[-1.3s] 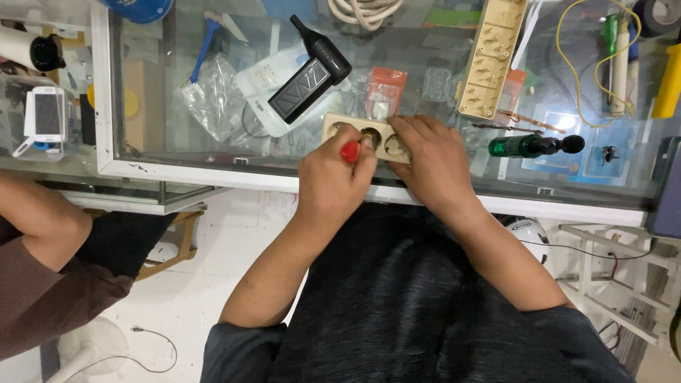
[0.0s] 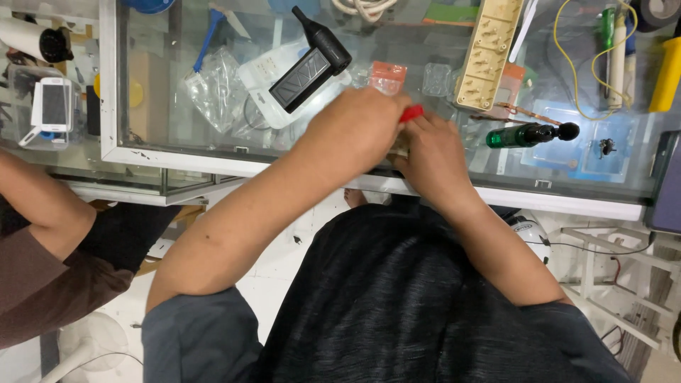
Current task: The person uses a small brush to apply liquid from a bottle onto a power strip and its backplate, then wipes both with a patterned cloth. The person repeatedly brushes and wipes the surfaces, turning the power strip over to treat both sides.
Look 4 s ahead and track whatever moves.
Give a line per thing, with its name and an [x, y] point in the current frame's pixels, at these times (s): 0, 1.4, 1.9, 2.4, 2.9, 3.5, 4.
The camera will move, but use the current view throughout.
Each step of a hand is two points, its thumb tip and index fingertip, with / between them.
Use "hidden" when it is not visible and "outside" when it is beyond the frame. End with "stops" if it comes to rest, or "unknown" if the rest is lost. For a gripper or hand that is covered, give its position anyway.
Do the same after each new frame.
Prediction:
cream three-socket power strip with red switch: [399, 147] [392, 136] [381, 132] stops
small wooden paintbrush with red tip: [409, 114] [329, 122] [305, 137] [309, 111] [363, 154] [335, 151] [306, 102]
left hand: [399, 123]/[391, 121] [318, 112]/[328, 109] [303, 134]/[308, 128] [309, 107]/[322, 110] [361, 158]/[360, 163] [326, 160]/[342, 158] [307, 86]/[314, 90]
right hand: [398, 159]/[397, 124] [394, 158]/[393, 116] [372, 159]/[377, 105] [369, 153]/[368, 111] [378, 154]/[369, 118] [370, 155]/[366, 115] [365, 154]/[370, 108]

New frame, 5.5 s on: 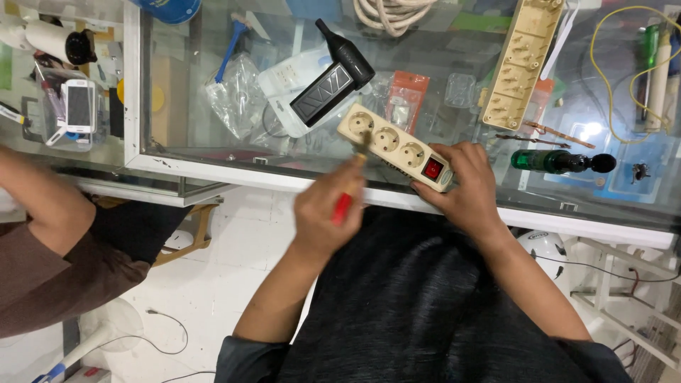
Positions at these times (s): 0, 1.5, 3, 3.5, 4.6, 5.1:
cream three-socket power strip with red switch: [395, 147] [392, 153] [420, 141] [427, 144] [245, 250] [269, 187]
small wooden paintbrush with red tip: [354, 176] [365, 183] [320, 140] [348, 142] [306, 109] [306, 109]
black cloth with tan pattern: hidden hidden hidden hidden [673, 42] [642, 65]
left hand: [362, 183]/[361, 168] [376, 189]/[379, 180] [328, 154]/[304, 155] [373, 193]/[370, 150] [215, 278]/[235, 220] [228, 203]/[269, 165]
right hand: [415, 184]/[432, 146] [422, 189]/[429, 178] [468, 192]/[456, 177] [478, 201]/[463, 180] outside unknown

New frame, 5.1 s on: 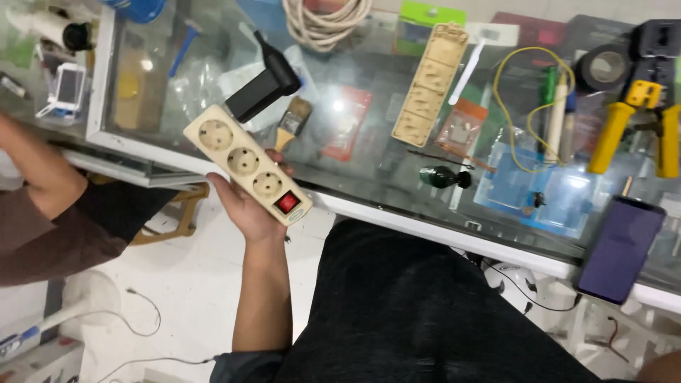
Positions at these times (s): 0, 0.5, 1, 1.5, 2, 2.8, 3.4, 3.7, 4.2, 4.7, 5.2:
cream three-socket power strip with red switch: [248, 166] [258, 126] [239, 112] [339, 87] [474, 123] [433, 118] [447, 123] [417, 126] [460, 113] [408, 147] [398, 166]
black cloth with tan pattern: [607, 87] [529, 111] [371, 114] [373, 108] [366, 98] [351, 110] [369, 124] [362, 105] [372, 122] [362, 87] [361, 84]
left hand: [208, 175]/[251, 146] [221, 133]/[259, 110] [205, 110]/[248, 94] [290, 64]/[351, 59] [328, 90]/[338, 61] [287, 99]/[312, 104] [384, 226]/[389, 211] [412, 182]/[386, 185] [414, 247]/[377, 238] [375, 123]/[398, 96] [361, 119]/[387, 125]

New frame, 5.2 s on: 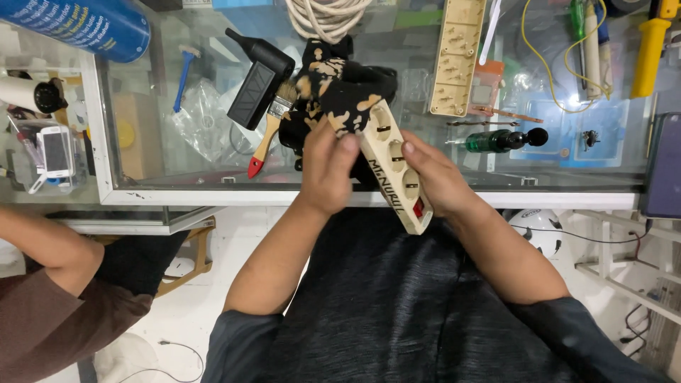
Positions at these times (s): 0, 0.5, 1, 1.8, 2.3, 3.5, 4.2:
cream three-socket power strip with red switch: [392, 165] [399, 169] [423, 97] [412, 100] [414, 102] [392, 115] [400, 167]
black cloth with tan pattern: [338, 98] [346, 99] [342, 113] [343, 130] [352, 128] [348, 138] [342, 94]
left hand: [350, 135]/[376, 133] [343, 145]/[361, 165] [392, 179]/[400, 178] [397, 222]/[391, 220] [402, 216]/[397, 211] [393, 227]/[383, 216] [348, 141]/[353, 143]
right hand: [405, 144]/[386, 124] [412, 147]/[378, 133] [456, 85]/[412, 71] [443, 87]/[395, 84] [458, 87]/[428, 62] [468, 119]/[392, 76] [424, 156]/[378, 128]

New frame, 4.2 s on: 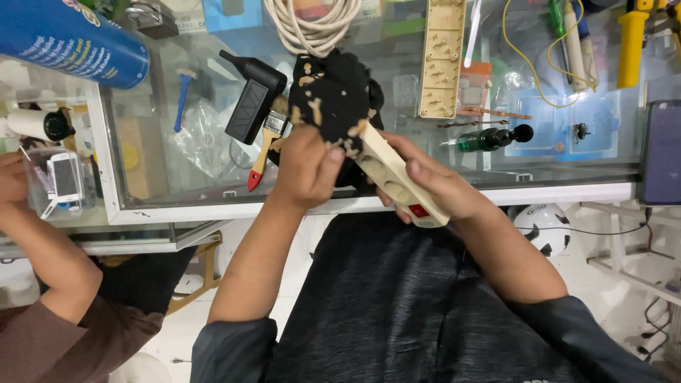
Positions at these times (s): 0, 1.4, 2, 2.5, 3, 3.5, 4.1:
cream three-socket power strip with red switch: [392, 172] [388, 146] [391, 160] [396, 158] [406, 167] [410, 168] [406, 159]
black cloth with tan pattern: [332, 106] [324, 114] [322, 119] [324, 109] [333, 101] [333, 100] [326, 110]
left hand: [340, 151]/[346, 152] [335, 152]/[349, 145] [300, 140]/[307, 122] [378, 148]/[355, 176] [380, 151]/[352, 169] [387, 156]/[353, 167] [394, 149]/[376, 159]
right hand: [412, 161]/[368, 136] [415, 122]/[368, 129] [417, 132]/[365, 138] [409, 134]/[376, 105] [415, 133]/[375, 120] [415, 134]/[375, 124] [409, 138]/[385, 104]

